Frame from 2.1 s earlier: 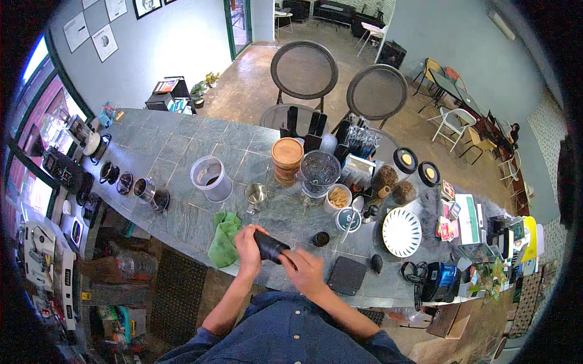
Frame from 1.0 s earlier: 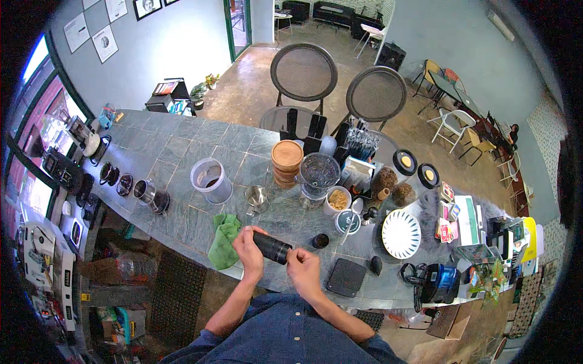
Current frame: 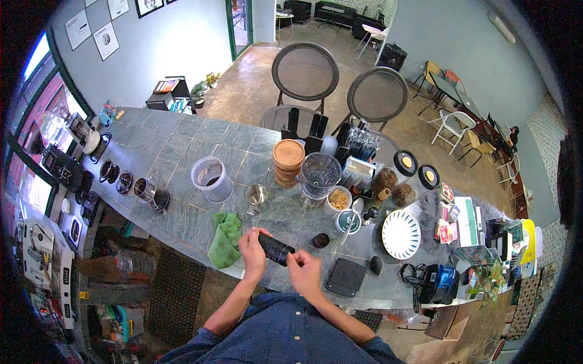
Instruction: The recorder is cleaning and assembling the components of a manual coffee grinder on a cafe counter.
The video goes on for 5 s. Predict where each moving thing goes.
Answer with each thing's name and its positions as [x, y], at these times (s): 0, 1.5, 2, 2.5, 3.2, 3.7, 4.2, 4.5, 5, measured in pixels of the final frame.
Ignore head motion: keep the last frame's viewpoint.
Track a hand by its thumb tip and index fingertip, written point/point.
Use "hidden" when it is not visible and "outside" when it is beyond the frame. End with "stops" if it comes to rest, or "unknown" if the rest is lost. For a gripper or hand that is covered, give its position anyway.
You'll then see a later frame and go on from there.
black manual coffee grinder: [275, 249] [286, 251] [294, 256] [297, 270] [299, 266] [300, 248] [303, 249] [302, 240] [289, 237]
left hand: [253, 228]/[266, 235] [281, 233]/[281, 235] [294, 243]/[292, 243] [301, 255]/[301, 255] [292, 251]/[297, 249] [312, 233]/[304, 211] [317, 246]/[318, 214] [298, 211]/[303, 200] [275, 208]/[278, 212]
right hand: [287, 255]/[290, 263] [291, 268]/[303, 249] [291, 273]/[302, 259] [293, 290]/[293, 287] [295, 285]/[305, 271] [292, 264]/[308, 249] [293, 271]/[297, 260] [326, 251]/[300, 259] [301, 257]/[310, 246]

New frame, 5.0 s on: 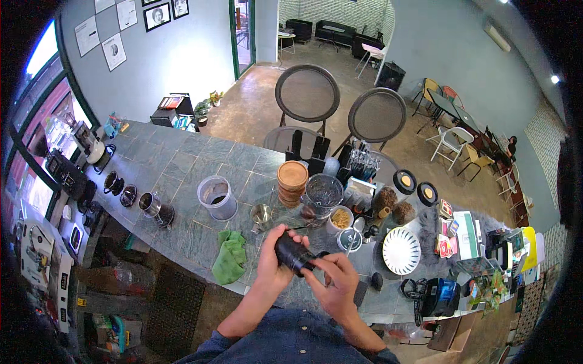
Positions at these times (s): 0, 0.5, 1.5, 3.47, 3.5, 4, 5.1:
black manual coffee grinder: [295, 254] [292, 263] [293, 273] [290, 262] [291, 262] [296, 265] [289, 274]
left hand: [282, 226]/[285, 230] [270, 237]/[274, 239] [298, 258]/[295, 250] [270, 242]/[279, 243] [270, 242]/[279, 243] [282, 241]/[287, 244] [296, 258]/[294, 255]
right hand: [307, 273]/[315, 262] [306, 279]/[310, 275] [317, 295]/[304, 286] [309, 279]/[310, 278] [309, 278]/[311, 278] [312, 282]/[320, 281] [287, 295]/[286, 286]

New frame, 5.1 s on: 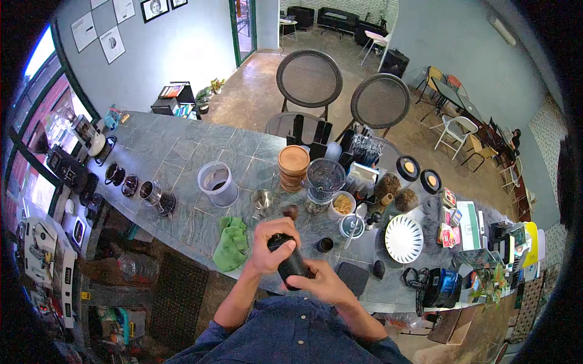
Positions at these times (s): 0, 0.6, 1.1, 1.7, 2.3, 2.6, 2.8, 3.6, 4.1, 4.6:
black manual coffee grinder: [290, 260] [278, 258] [277, 256] [280, 250] [287, 253] [287, 258] [288, 260] [297, 256] stops
left hand: [296, 244]/[294, 241] [265, 234]/[281, 238] [263, 235]/[278, 236] [263, 237]/[268, 230] [279, 240]/[279, 230] [284, 243]/[284, 237] [284, 244]/[286, 239] [302, 242]/[302, 241] [284, 232]/[287, 232] [285, 236]/[287, 236]
right hand: [287, 282]/[287, 273] [311, 251]/[264, 276] [302, 253]/[265, 275] [302, 262]/[302, 266] [304, 266]/[301, 264] [303, 271]/[301, 270] [305, 274]/[301, 272] [286, 281]/[290, 267] [311, 267]/[305, 264] [308, 270]/[311, 264]

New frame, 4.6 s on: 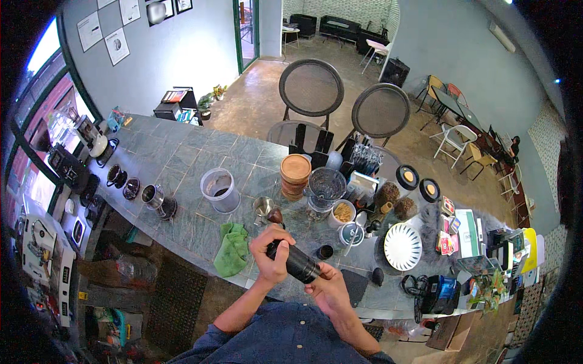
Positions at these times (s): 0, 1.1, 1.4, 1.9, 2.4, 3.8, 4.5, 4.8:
black manual coffee grinder: [295, 261] [293, 273] [299, 270] [303, 259] [301, 268] [295, 253] [288, 243] [290, 243]
left hand: [286, 242]/[289, 242] [298, 262]/[301, 261] [301, 265]/[309, 251] [310, 246]/[305, 243] [307, 256]/[304, 255] [286, 226]/[291, 233] [270, 219]/[279, 227] [269, 219]/[278, 227]
right hand: [308, 276]/[311, 271] [285, 296]/[284, 293] [288, 292]/[300, 277] [294, 276]/[310, 263] [292, 291]/[297, 278] [315, 268]/[311, 261] [295, 255]/[305, 254] [305, 257]/[311, 249]

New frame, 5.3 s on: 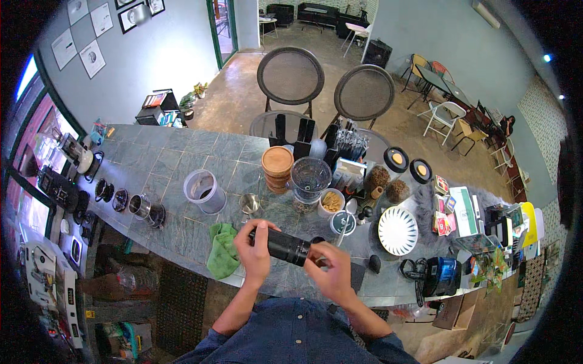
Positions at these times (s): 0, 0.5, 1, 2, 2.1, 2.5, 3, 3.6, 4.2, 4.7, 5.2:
black manual coffee grinder: [281, 246] [290, 246] [289, 249] [297, 263] [296, 259] [297, 254] [288, 254] [291, 252] [293, 265] stops
left hand: [263, 222]/[272, 227] [280, 232]/[285, 233] [281, 237]/[281, 235] [292, 244]/[290, 247] [295, 242]/[292, 245] [292, 232]/[289, 236] [275, 226]/[281, 237] [276, 225]/[282, 234] [303, 250]/[299, 251] [300, 245]/[299, 252] [295, 238]/[295, 246]
right hand: [304, 261]/[306, 253] [315, 257]/[317, 251] [314, 256]/[317, 248] [296, 282]/[301, 264] [294, 283]/[301, 266] [293, 273]/[305, 258] [303, 269]/[308, 261] [315, 262]/[318, 258] [285, 288]/[286, 283] [306, 266]/[279, 286] [307, 264]/[277, 278]

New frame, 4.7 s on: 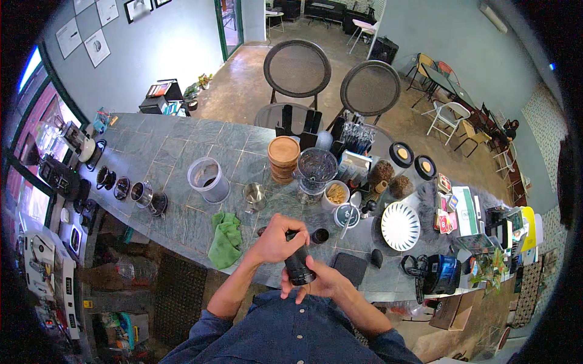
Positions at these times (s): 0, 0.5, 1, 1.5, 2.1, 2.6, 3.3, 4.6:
black manual coffee grinder: [298, 259] [296, 255] [295, 246] [301, 246] [299, 250] [287, 240] [304, 254] [298, 247]
left hand: [305, 235]/[303, 242] [300, 227]/[299, 236] [292, 219]/[294, 221] [288, 231]/[301, 220] [292, 226]/[296, 230] [264, 216]/[279, 223] [306, 226]/[304, 233] [285, 224]/[291, 227]
right hand: [310, 257]/[282, 277] [312, 254]/[280, 268] [293, 268]/[298, 250] [313, 257]/[302, 261] [304, 264]/[297, 258] [321, 247]/[317, 256] [308, 265]/[295, 268] [317, 257]/[312, 257]

